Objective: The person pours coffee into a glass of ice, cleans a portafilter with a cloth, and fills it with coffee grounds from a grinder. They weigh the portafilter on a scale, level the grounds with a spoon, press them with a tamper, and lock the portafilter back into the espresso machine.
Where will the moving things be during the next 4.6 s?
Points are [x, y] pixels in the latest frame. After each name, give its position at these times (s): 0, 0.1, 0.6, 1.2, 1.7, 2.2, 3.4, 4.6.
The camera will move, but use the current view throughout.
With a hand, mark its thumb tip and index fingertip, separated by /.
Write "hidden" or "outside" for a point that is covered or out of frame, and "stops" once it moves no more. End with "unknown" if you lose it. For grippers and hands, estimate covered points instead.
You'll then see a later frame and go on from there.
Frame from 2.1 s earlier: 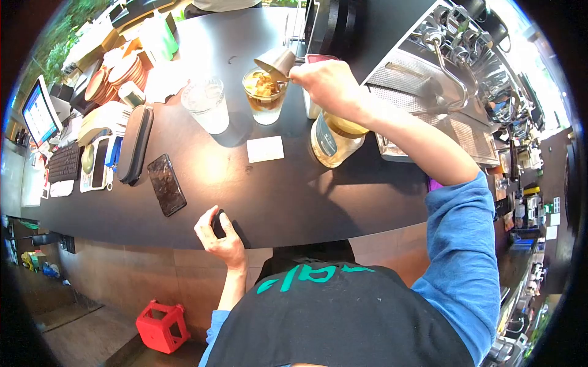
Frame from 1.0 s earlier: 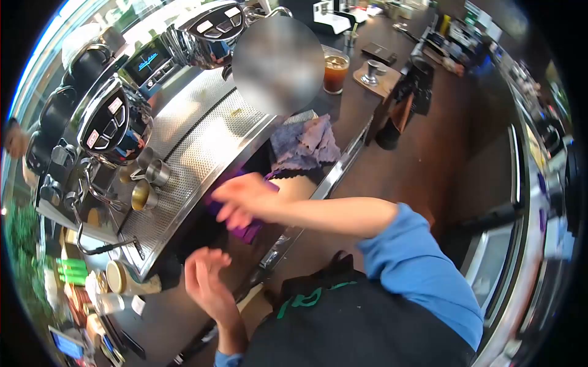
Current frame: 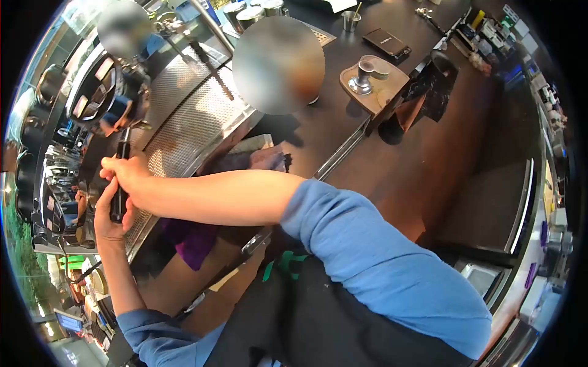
portafilter with black handle: [122, 156] [121, 155] [171, 193] [465, 62] [460, 62] [466, 91] [472, 83] [409, 11]
brown cleaning cloth: [410, 112] [410, 112] [410, 112] [410, 112] [414, 113] [418, 114] [424, 108] hidden
left hand: [112, 178]/[121, 179] [113, 176]/[122, 174] [180, 237]/[172, 227] [465, 95]/[458, 92] [410, 106]/[408, 104] [428, 118]/[422, 121] [428, 109]/[425, 111] [430, 49]/[417, 44]
right hand: [106, 158]/[108, 172] [106, 161]/[108, 175] [165, 215]/[173, 223] [461, 73]/[466, 75] [459, 72]/[458, 73] [466, 102]/[465, 104] [472, 96]/[474, 93] outside

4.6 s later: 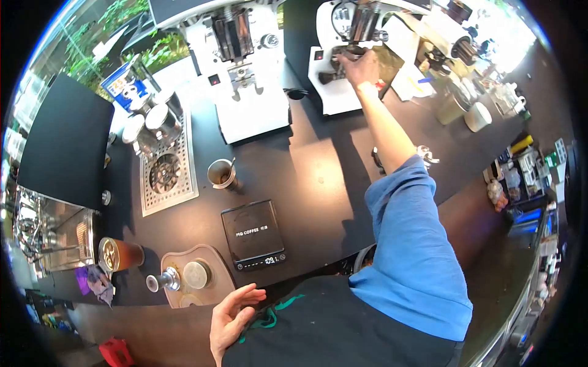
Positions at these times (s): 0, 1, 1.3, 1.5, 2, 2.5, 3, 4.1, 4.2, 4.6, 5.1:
portafilter with black handle: [378, 159] [378, 159] [393, 169] [393, 173] [177, 294] [175, 309] [180, 304] [181, 311] [182, 312] [185, 311] [182, 319]
steel dosing cup: [349, 57] [245, 230] stops
long gold spoon: [230, 168] [230, 168] [230, 168] [230, 168] [230, 168] [227, 169] [226, 166] [234, 173] [241, 192] [240, 239] [218, 178]
left hand: [255, 310]/[254, 285] [224, 308]/[226, 292] [224, 311]/[228, 295] [227, 311]/[232, 295] [206, 339]/[224, 320] [206, 331]/[203, 327] [210, 326]/[207, 323] [210, 334]/[208, 329] [210, 335]/[208, 330] stops
right hand: [338, 58]/[361, 54] [336, 200]/[362, 162] [385, 184]/[402, 168] [384, 182]/[388, 177] [213, 295]/[199, 280] [224, 166]/[228, 160] [234, 150]/[231, 157] [249, 148]/[243, 155] [259, 166]/[251, 173] [259, 224]/[251, 224] [217, 172]/[219, 170]

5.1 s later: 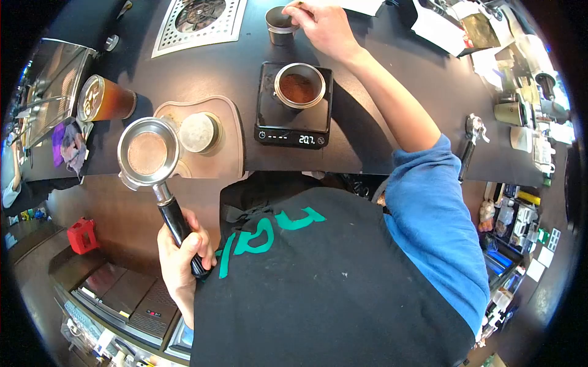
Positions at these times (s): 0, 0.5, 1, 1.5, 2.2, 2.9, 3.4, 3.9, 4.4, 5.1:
portafilter with black handle: [162, 192] [168, 185] [168, 183] [171, 174] [243, 102] [203, 81] [183, 179] [191, 197] [211, 222] [221, 247]
steel dosing cup: [300, 86] [300, 86] [300, 86] [300, 86] [307, 87] [289, 68] [170, 146] [159, 180] [414, 107] [394, 114]
long gold spoon: [293, 13] [306, 9] [339, 34] [339, 25] [306, 10] stops
left hand: [196, 232]/[193, 222] [203, 229]/[197, 219] [202, 229]/[196, 218] [202, 222]/[198, 212] [223, 148]/[209, 120] [186, 149]/[171, 120] [193, 236]/[201, 224] [201, 250]/[209, 238] [218, 272]/[227, 262] [229, 287]/[235, 277]
right hand: [292, 9]/[292, 11] outside/[315, 5] [371, 28]/[358, 30] [357, 29]/[347, 21] [285, 116]/[304, 63] [248, 94]/[280, 36] [162, 155]/[171, 115] [143, 174]/[168, 133] [407, 115]/[421, 86] [214, 236]/[233, 165]

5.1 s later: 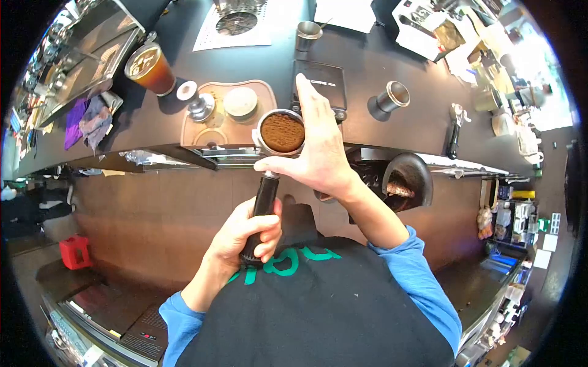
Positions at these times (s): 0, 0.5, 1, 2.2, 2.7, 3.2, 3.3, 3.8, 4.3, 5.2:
portafilter with black handle: [272, 171] [242, 177] [213, 183] [208, 172] [203, 168] stops
round metal coffee distributor: [241, 103] [241, 103] [241, 103] [235, 103] [189, 146] [188, 147] [187, 147] [187, 147] [182, 146] [198, 112]
right hand: [265, 163]/[306, 78] [210, 141]/[240, 83] [229, 179]/[242, 104] [237, 119]/[224, 89] [203, 162]/[180, 128] [204, 161]/[183, 131] [203, 161]/[182, 131] [202, 159]/[184, 128] [198, 154]/[185, 121] [219, 126]/[193, 100]

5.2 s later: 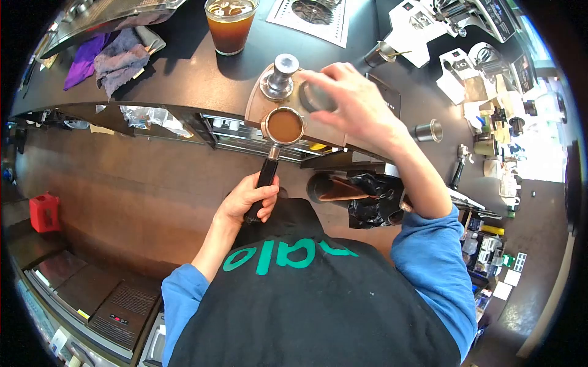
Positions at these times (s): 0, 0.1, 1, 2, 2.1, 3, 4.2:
portafilter with black handle: [274, 152] [274, 152] [273, 152] [270, 150] [247, 157] hidden hidden
round metal coffee distributor: [317, 96] [325, 91] hidden hidden hidden [277, 62] [277, 62]
steel tamper: [279, 78] [279, 78] [284, 118] [283, 120] [280, 99] [259, 66] [259, 66]
left hand: [277, 187]/[276, 187] [277, 186]/[276, 187] [275, 188]/[274, 187] [267, 191]/[266, 193] [240, 197]/[240, 197] unknown
right hand: [315, 116]/[300, 78] [323, 107]/[313, 74] [297, 119]/[292, 99] [293, 123]/[291, 100] [281, 105]/[287, 83] unknown

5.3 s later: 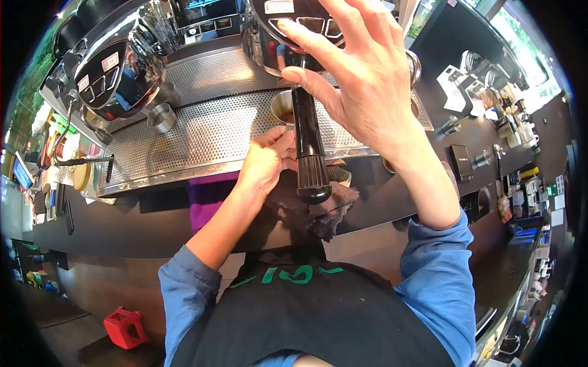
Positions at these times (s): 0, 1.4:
left hand: [294, 138]/[300, 132] [173, 264]/[179, 257]
right hand: [295, 78]/[296, 18] [293, 259]/[291, 253]

